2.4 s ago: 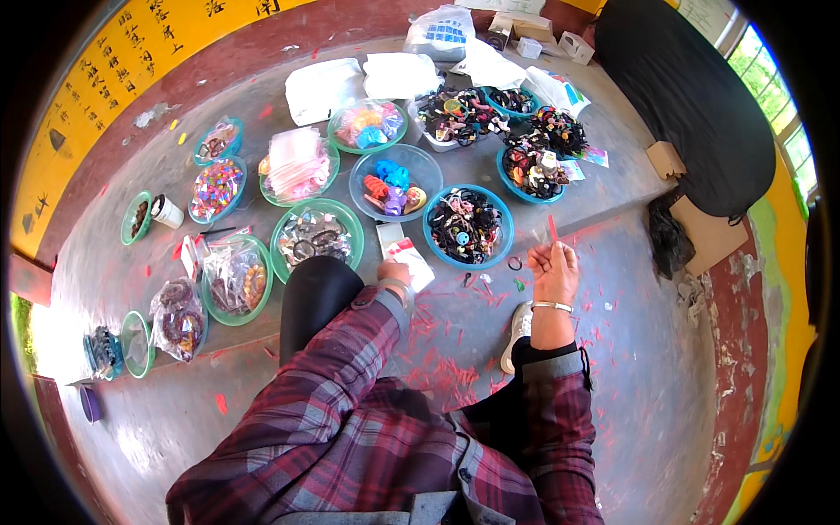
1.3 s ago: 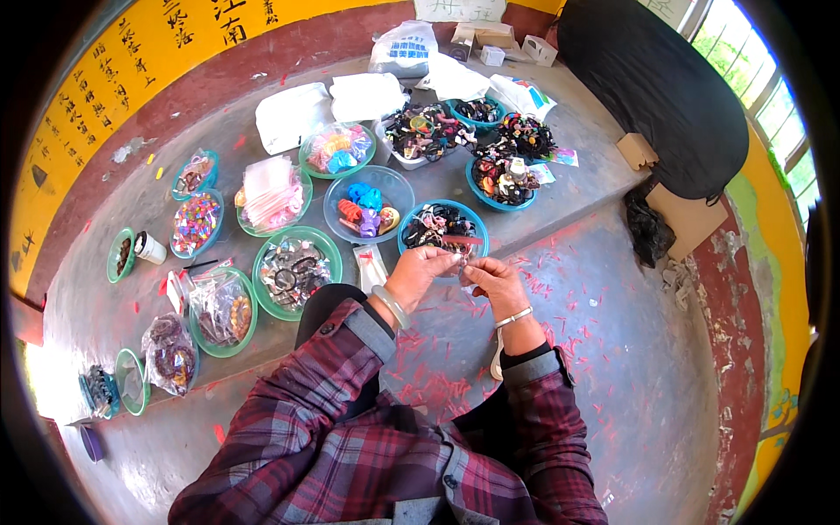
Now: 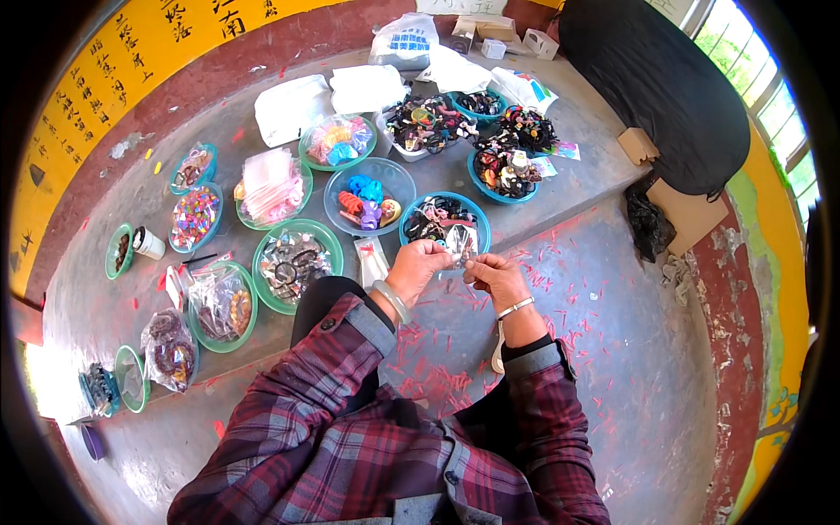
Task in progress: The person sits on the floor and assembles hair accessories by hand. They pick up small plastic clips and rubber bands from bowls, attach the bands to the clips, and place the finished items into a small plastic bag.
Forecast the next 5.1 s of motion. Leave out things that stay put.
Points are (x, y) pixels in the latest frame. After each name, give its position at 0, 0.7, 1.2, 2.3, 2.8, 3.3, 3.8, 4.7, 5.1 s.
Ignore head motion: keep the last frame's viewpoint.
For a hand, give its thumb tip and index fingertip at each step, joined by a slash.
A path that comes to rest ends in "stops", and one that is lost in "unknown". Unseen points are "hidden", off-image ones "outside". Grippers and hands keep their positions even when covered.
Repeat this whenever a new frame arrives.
small clear self-seal plastic bag: (461, 244) (467, 238) (462, 245) (455, 252) (451, 254) (469, 272) (475, 264) (472, 244) (468, 250)
red adhesive backing strip: (458, 223) (475, 220) hidden hidden hidden hidden hidden hidden hidden
left hand: (453, 256)/(451, 254) (460, 254)/(457, 247) (457, 257)/(455, 256) (447, 244)/(450, 239) (431, 231)/(440, 228) (470, 260)/(481, 255) (463, 266)/(475, 250) (464, 255)/(466, 252) (463, 257)/(464, 254)
right hand: (471, 262)/(470, 264) (469, 268)/(475, 267) (464, 269)/(469, 269) (469, 265)/(467, 265) (476, 261)/(472, 258) (474, 262)/(466, 266) (472, 271)/(461, 280) (472, 266)/(474, 263) (469, 267)/(477, 266)

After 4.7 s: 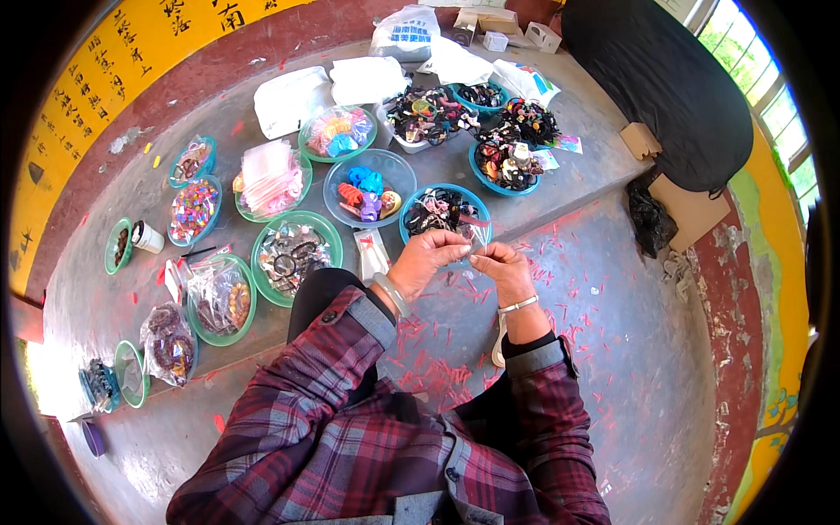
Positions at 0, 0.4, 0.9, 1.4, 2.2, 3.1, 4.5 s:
small clear self-seal plastic bag: (472, 236) (468, 242) (463, 238) (464, 237) (471, 267) (430, 212) (434, 211)
left hand: (464, 248)/(466, 245) (463, 249)/(464, 247) (449, 240)/(445, 233) (465, 274)/(471, 252) (468, 277)/(472, 277) (416, 205)/(421, 209) (416, 204)/(424, 206)
right hand: (473, 258)/(475, 255) (469, 260)/(477, 259) (493, 242)/(483, 246) (489, 251)/(485, 256) (473, 280)/(479, 276) (471, 224)/(472, 219) (482, 209)/(478, 204)

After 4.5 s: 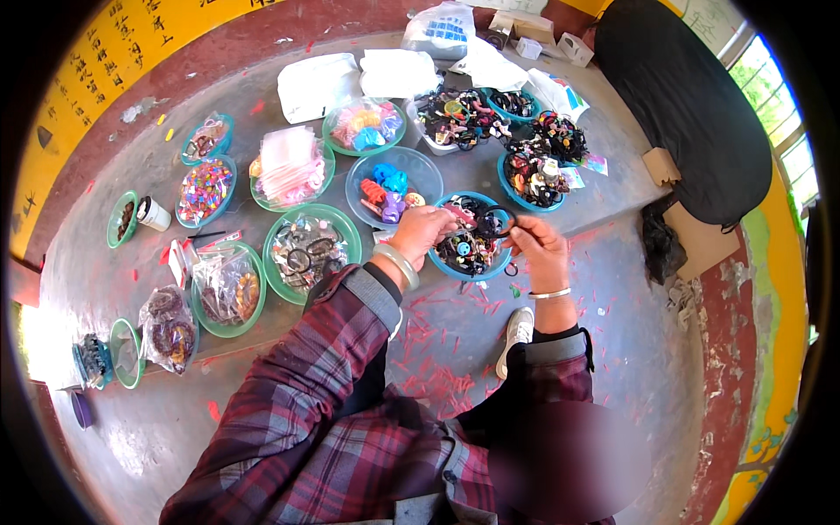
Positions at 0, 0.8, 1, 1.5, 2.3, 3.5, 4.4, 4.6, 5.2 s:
small clear self-seal plastic bag: (466, 224) (482, 239) (482, 240) (482, 245) (479, 244) (481, 238) (484, 259) stops
black hair tie: (493, 223) (487, 235) (487, 233) (485, 243) (479, 247) (479, 249) hidden hidden hidden
red adhesive backing strip: (459, 214) hidden hidden hidden hidden (480, 221) hidden hidden hidden
left hand: (449, 215)/(455, 217) (470, 223)/(479, 232) (472, 221)/(483, 228) (480, 233)/(487, 234) (478, 225)/(489, 229) (480, 224)/(490, 223) (487, 247)/(489, 251) stops
right hand: (517, 230)/(513, 224) (504, 237)/(504, 227) (507, 234)/(504, 225) (501, 239)/(497, 234) (492, 258)/(486, 245) (508, 232)/(499, 236) (497, 250)/(497, 245) stops

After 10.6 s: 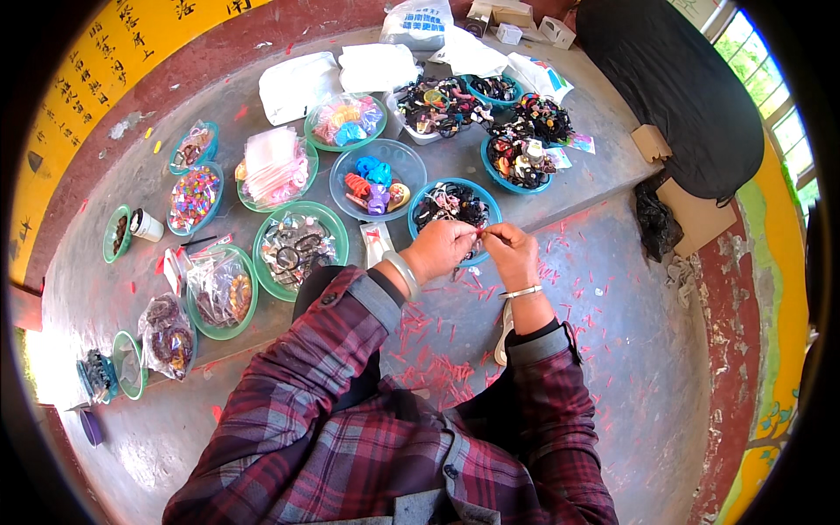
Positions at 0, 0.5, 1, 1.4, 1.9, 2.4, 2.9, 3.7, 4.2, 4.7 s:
black hair tie: hidden hidden hidden hidden (463, 243) hidden hidden hidden hidden (470, 260)
red adhesive backing strip: (480, 231) (479, 231) (480, 233) (484, 237) (538, 240) (602, 293) hidden hidden hidden hidden
left hand: (475, 237)/(476, 236) (472, 238)/(472, 236) (470, 249)/(470, 245) (475, 241)/(476, 241) (463, 221)/(473, 227) (464, 223)/(472, 229) (463, 225)/(471, 233) (479, 232)/(485, 237) stops
right hand: (487, 236)/(485, 232) (481, 236)/(484, 231) (482, 242)/(485, 240) (491, 237)/(490, 236) (556, 232)/(553, 231) (612, 293)/(616, 293) (624, 283)/(626, 293) (641, 283)/(625, 286) (620, 261)/(614, 259) (501, 249)/(501, 239)

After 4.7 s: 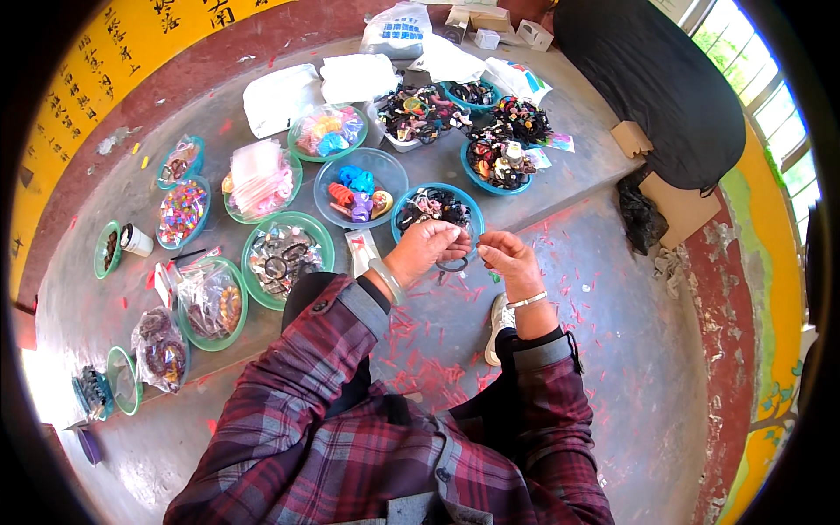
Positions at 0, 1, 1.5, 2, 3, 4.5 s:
small clear self-seal plastic bag: (454, 253) (464, 267) (463, 266) (460, 261) (460, 248) (298, 236)
black hair tie: (451, 260) (465, 274) (463, 272) (460, 265) (456, 248) (301, 235)
left hand: (455, 229)/(467, 235) (462, 237)/(471, 243) (461, 237)/(469, 242) (465, 243)/(470, 248) (468, 251)/(470, 229) (274, 223)/(283, 219)
right hand: (482, 248)/(482, 238) (487, 252)/(483, 242) (489, 252)/(480, 244) (485, 250)/(484, 243) (489, 256)/(492, 255) (505, 249)/(499, 249)

